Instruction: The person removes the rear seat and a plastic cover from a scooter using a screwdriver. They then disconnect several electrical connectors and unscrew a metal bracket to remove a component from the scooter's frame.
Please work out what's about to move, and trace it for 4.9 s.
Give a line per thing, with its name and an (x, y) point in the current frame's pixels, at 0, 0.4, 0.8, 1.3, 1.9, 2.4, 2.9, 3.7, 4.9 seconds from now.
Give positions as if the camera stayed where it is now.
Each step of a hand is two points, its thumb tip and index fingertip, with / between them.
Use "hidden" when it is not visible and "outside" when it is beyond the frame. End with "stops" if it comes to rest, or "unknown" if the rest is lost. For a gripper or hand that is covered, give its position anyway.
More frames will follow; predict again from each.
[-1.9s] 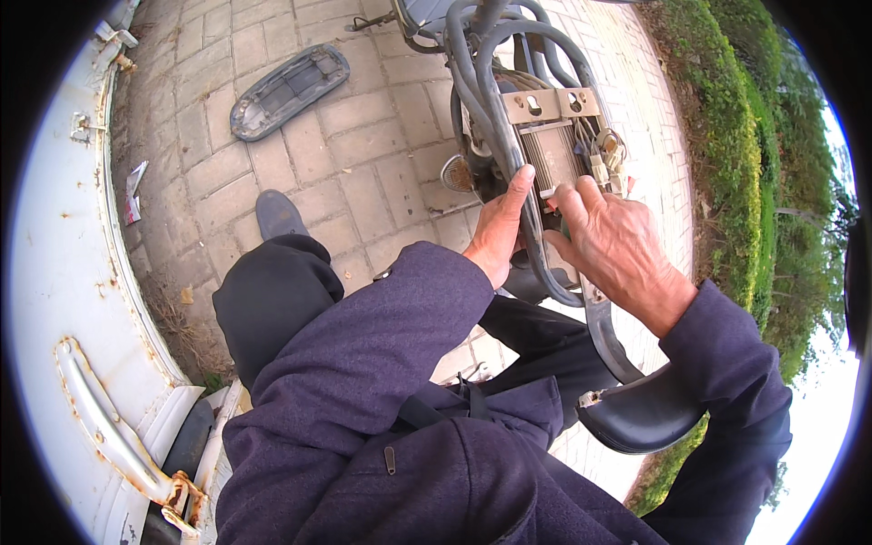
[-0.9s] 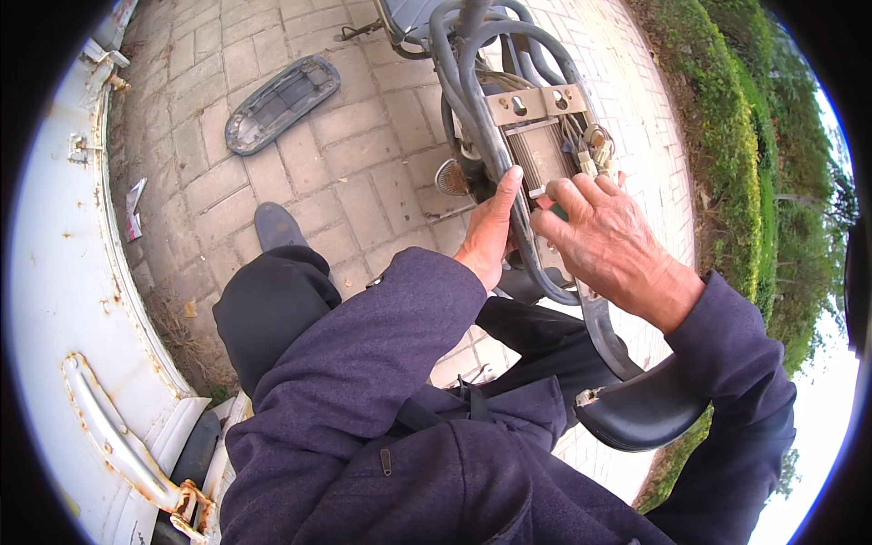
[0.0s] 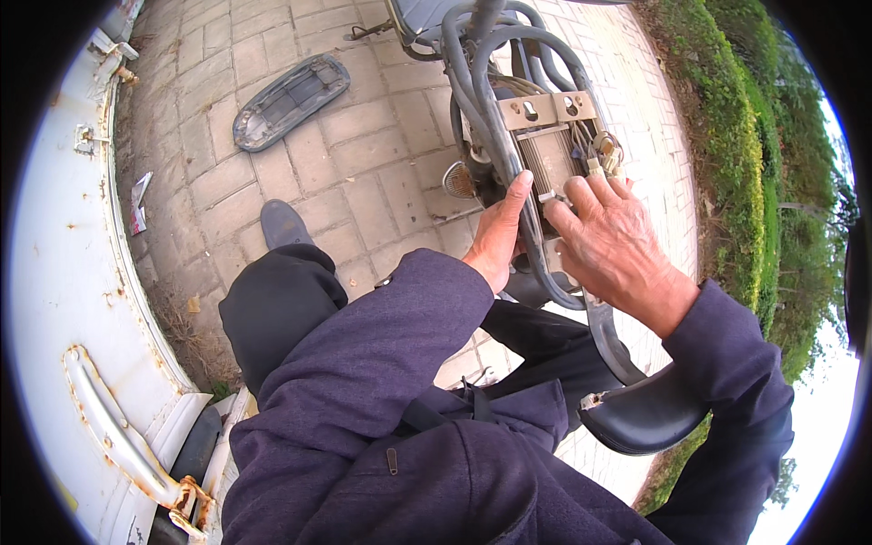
green-handled screwdriver: (565, 226) (568, 224) (565, 226) (572, 222) (581, 233) (586, 233) (584, 222) (583, 224) (584, 231)
right hand: (568, 239)/(561, 211) (566, 238)/(568, 199) (574, 237)/(570, 202) (573, 239)/(578, 207) (578, 244)/(580, 211) (582, 238)/(583, 208) (586, 235)/(589, 208) (574, 236)/(583, 206) (576, 237)/(579, 207)

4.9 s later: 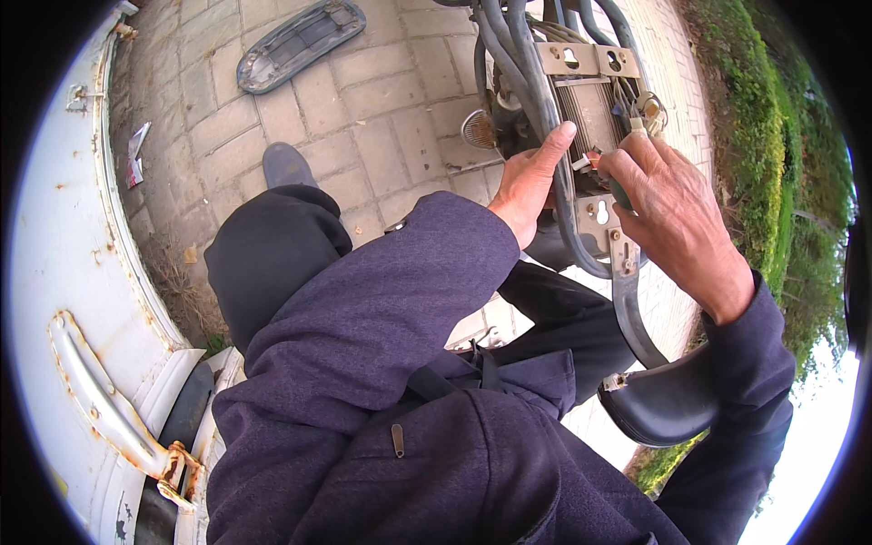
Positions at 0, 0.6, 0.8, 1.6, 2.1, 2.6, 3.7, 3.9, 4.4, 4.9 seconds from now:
left hand: (569, 121)/(585, 156) (571, 121)/(589, 156) (569, 122)/(586, 155) (570, 121)/(584, 152) (571, 121)/(586, 152) (571, 120)/(589, 150) (571, 120)/(586, 152) (570, 119)/(588, 151) (567, 127)/(581, 148) (564, 144)/(564, 159)

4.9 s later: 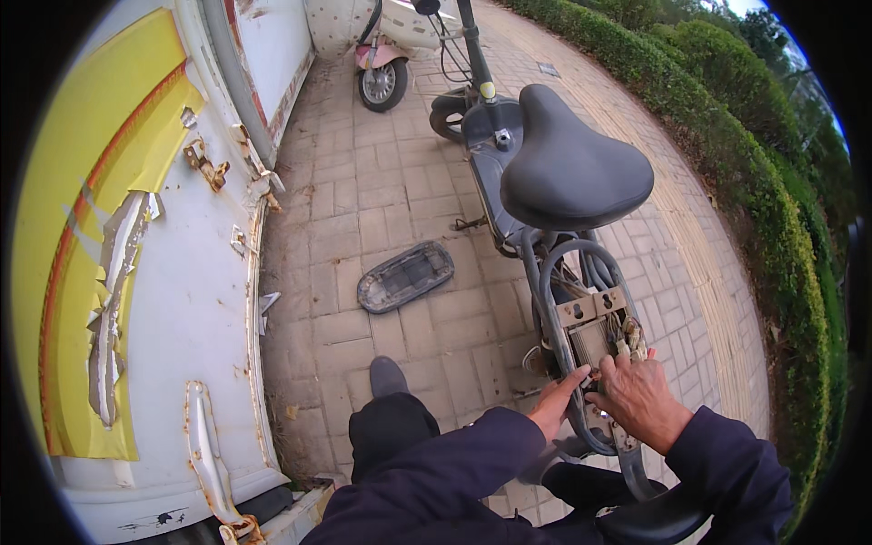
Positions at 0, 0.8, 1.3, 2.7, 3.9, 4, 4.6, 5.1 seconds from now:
right hand: (606, 404)/(609, 382) (587, 407)/(595, 376) (616, 399)/(620, 371) (617, 394)/(611, 378) (624, 402)/(627, 379) (618, 398)/(620, 375) (623, 390)/(608, 379) (617, 397)/(614, 375)

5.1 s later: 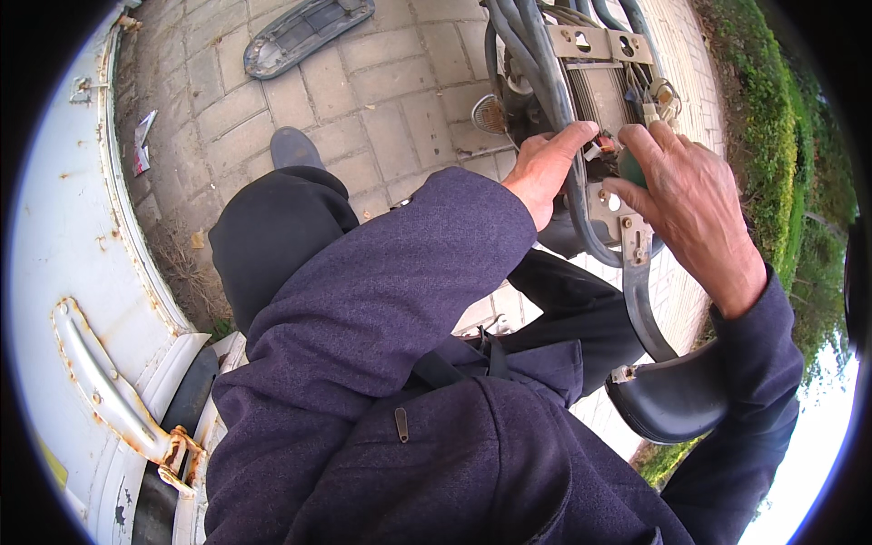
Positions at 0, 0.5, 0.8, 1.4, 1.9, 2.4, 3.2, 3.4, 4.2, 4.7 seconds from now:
green-handled screwdriver: (631, 168) (633, 185) (629, 171) (630, 166) (635, 171) (632, 173) (634, 167) (634, 187) (638, 167) (633, 173)
right hand: (635, 187)/(638, 153) (651, 180)/(633, 158) (620, 185)/(634, 153) (633, 180)/(639, 155) (635, 198)/(646, 163) (631, 199)/(636, 158) (637, 191)/(644, 152) stops

